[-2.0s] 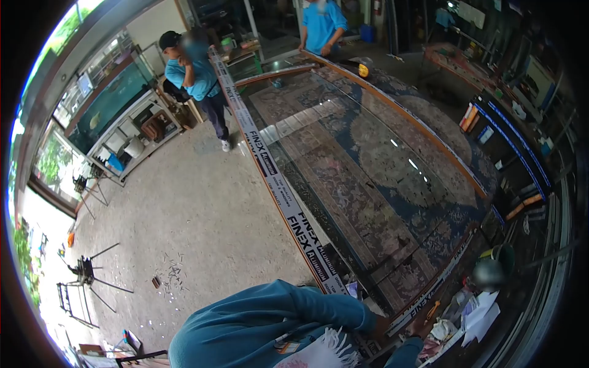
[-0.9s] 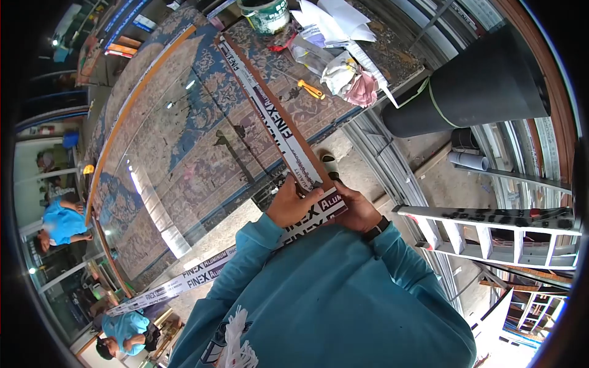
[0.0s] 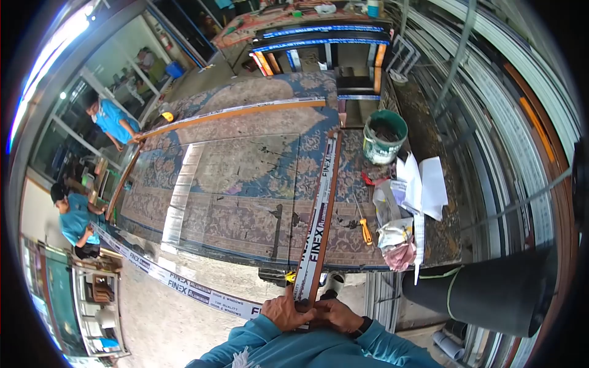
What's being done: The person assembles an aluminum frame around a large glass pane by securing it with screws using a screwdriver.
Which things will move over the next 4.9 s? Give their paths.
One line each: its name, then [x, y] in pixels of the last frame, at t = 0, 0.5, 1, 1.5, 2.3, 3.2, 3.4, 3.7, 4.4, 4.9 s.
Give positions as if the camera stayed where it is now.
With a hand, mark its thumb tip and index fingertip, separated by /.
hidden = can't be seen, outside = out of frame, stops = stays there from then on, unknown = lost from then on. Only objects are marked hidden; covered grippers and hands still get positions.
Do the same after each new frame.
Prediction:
short brown aluminum profile with FINEX tape: [319, 221] [323, 214] [330, 210] [327, 213] [316, 220] [304, 219] [296, 222] [296, 225] [292, 222] [304, 213]
long brown aluminum profile with FINEX tape: [170, 280] [170, 277] [170, 277] [172, 278] [168, 281] [154, 275] [152, 276] stops
left hand: [317, 313]/[288, 293] [321, 310]/[292, 293] [327, 313]/[299, 291] [329, 316]/[298, 289] [327, 316]/[296, 288] [314, 306]/[301, 287] [296, 271]/[276, 234] [190, 112]/[171, 100] [298, 253]/[291, 235] [326, 276]/[324, 278]
right hand: [314, 312]/[306, 309] [319, 311]/[311, 306] [315, 289]/[314, 282] [316, 291]/[314, 282] [312, 293]/[310, 285] [310, 315]/[304, 308] [308, 313]/[299, 306] [310, 315]/[303, 309] [301, 320]/[298, 309] [309, 310]/[301, 309]

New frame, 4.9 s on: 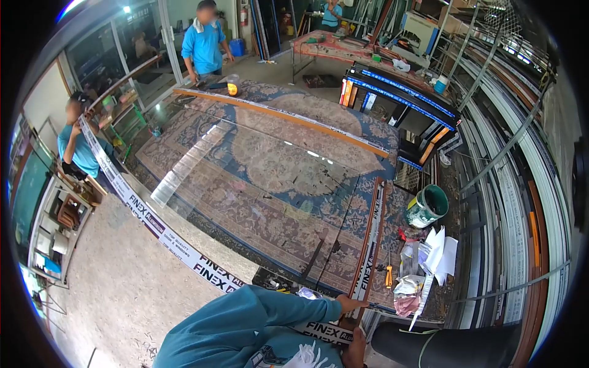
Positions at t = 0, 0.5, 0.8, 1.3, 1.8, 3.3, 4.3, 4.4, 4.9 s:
long brown aluminum profile with FINEX tape: [177, 247] [177, 248] [177, 249] [177, 247] [185, 249] [171, 237] [161, 230] [161, 228] [243, 291]
long screwdriver with black and yellow handle: hidden hidden hidden hidden hidden hidden [274, 110] [270, 113] [339, 297]
left hand: [369, 303]/[357, 305] [367, 299]/[358, 297] [366, 298]/[366, 306] [365, 297]/[367, 307] [362, 305]/[359, 304] [321, 191]/[329, 195] [284, 115]/[264, 122] [283, 118]/[276, 129] [337, 302]/[339, 299]
right hand: [356, 329]/[345, 327] [345, 333]/[350, 324] [346, 334]/[350, 325] [355, 328]/[353, 322] [355, 330]/[360, 322] stops

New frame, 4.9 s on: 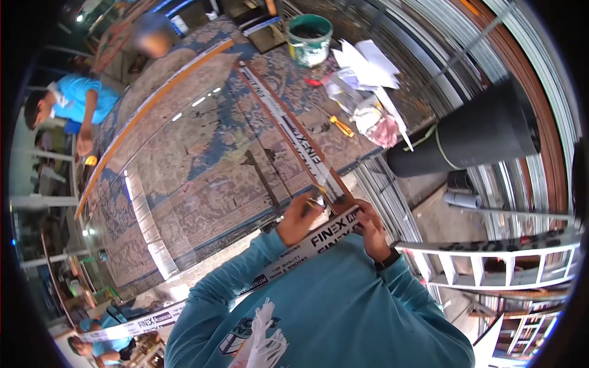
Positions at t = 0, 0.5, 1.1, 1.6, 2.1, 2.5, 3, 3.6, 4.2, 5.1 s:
short brown aluminum profile with FINEX tape: [289, 128] [312, 136] [318, 145] [330, 162] [323, 160] [318, 158] [319, 153] [318, 147] [316, 147] [307, 140]
long brown aluminum profile with FINEX tape: [237, 296] [297, 263] [282, 268] [285, 280] [277, 279] [271, 280] [273, 281] [277, 280] [280, 279] [287, 279]
long screwdriver with black and yellow handle: [313, 201] [367, 207] [387, 244] [370, 276] [365, 278] [377, 276] [378, 269] stops
left hand: [315, 209]/[316, 200] [332, 197]/[317, 177] [347, 204]/[359, 201] [355, 216]/[367, 206] [341, 198]/[355, 191] [346, 207]/[353, 193] [347, 209]/[355, 193] [350, 214]/[355, 194] [350, 216]/[353, 197] [356, 214]/[356, 193]
right hand: [360, 214]/[355, 201] [365, 213]/[357, 207] [381, 263]/[377, 255] [369, 291]/[372, 282] [366, 293]/[370, 284] [376, 291]/[384, 282] [393, 286]/[392, 282] [404, 289]/[387, 286] [400, 289]/[384, 286] [400, 291]/[382, 285]

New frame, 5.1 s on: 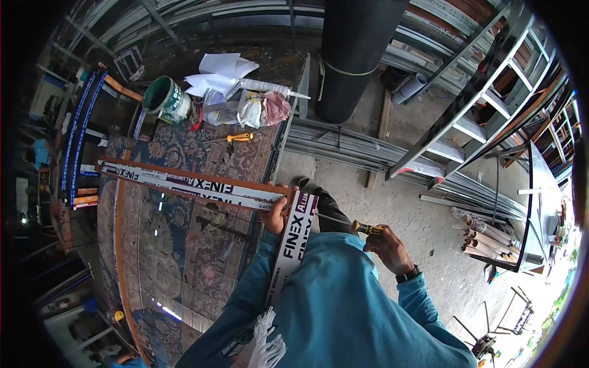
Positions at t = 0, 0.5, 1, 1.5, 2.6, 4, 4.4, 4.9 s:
short brown aluminum profile with FINEX tape: [193, 185] [194, 171] [204, 164] [203, 168] [203, 193] [194, 205] [211, 206] [213, 195]
long brown aluminum profile with FINEX tape: [273, 294] [273, 293] [274, 294] [274, 295] [271, 291] [278, 295] [280, 296] [273, 308]
left hand: [283, 200]/[270, 183] [277, 191]/[272, 177] [279, 194]/[278, 179] [279, 195]/[276, 179] [273, 192]/[268, 180] [264, 194]/[255, 181] [257, 197]/[255, 181] [250, 202]/[255, 182]
right hand: [395, 223]/[373, 232] [393, 223]/[376, 229] [383, 228]/[377, 232] [396, 220]/[378, 229] [393, 217]/[378, 224] [390, 227]/[381, 226] [391, 225]/[381, 224] [382, 224]/[372, 223]

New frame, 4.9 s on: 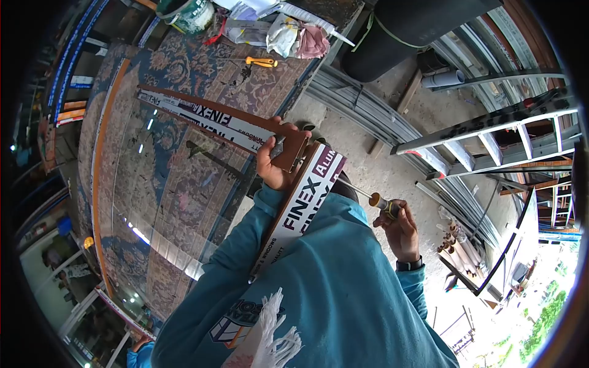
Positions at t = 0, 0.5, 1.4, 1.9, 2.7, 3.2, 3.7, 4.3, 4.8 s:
short brown aluminum profile with FINEX tape: [219, 121] [218, 126] [173, 155] [150, 191] [168, 224] [165, 179] [170, 181] [179, 192] [179, 192]
long brown aluminum profile with FINEX tape: [260, 270] [256, 275] [208, 349] [236, 349] [251, 364] [249, 367] [252, 367] outside outside
long screwdriver with black and yellow handle: [372, 198] [367, 202] [337, 259] [335, 273] [332, 293] [320, 295] [315, 292] [262, 322] [278, 348]
left hand: [267, 140]/[277, 117] [268, 151]/[279, 127] [223, 194]/[235, 171] [217, 239]/[240, 224] [227, 258]/[237, 247] [223, 209]/[221, 199] [232, 214]/[216, 221] outside outside
right hand: [403, 209]/[391, 204] [400, 213]/[387, 207] [347, 258]/[339, 249] [272, 296]/[269, 289] [322, 291]/[318, 284] [317, 301]/[317, 296] [316, 301]/[314, 292] [282, 326]/[275, 327] [293, 350]/[288, 349]

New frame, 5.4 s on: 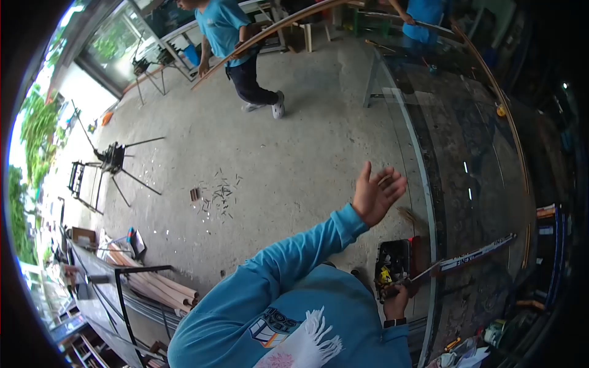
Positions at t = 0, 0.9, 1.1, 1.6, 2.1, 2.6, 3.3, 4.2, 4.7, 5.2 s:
left hand: [366, 162]/[390, 171] [371, 303]/[376, 307] [358, 310]/[361, 311] [332, 350]/[327, 354] [341, 352]/[349, 358] [327, 346]/[343, 346] unknown
right hand: [397, 285]/[395, 284] [442, 319]/[446, 317] [446, 316]/[448, 318] [449, 313]/[452, 317] [449, 284]/[465, 284] [421, 263]/[435, 263] [374, 225]/[379, 234] [334, 153]/[340, 158] [306, 143]/[312, 146] [301, 150]/[313, 152]

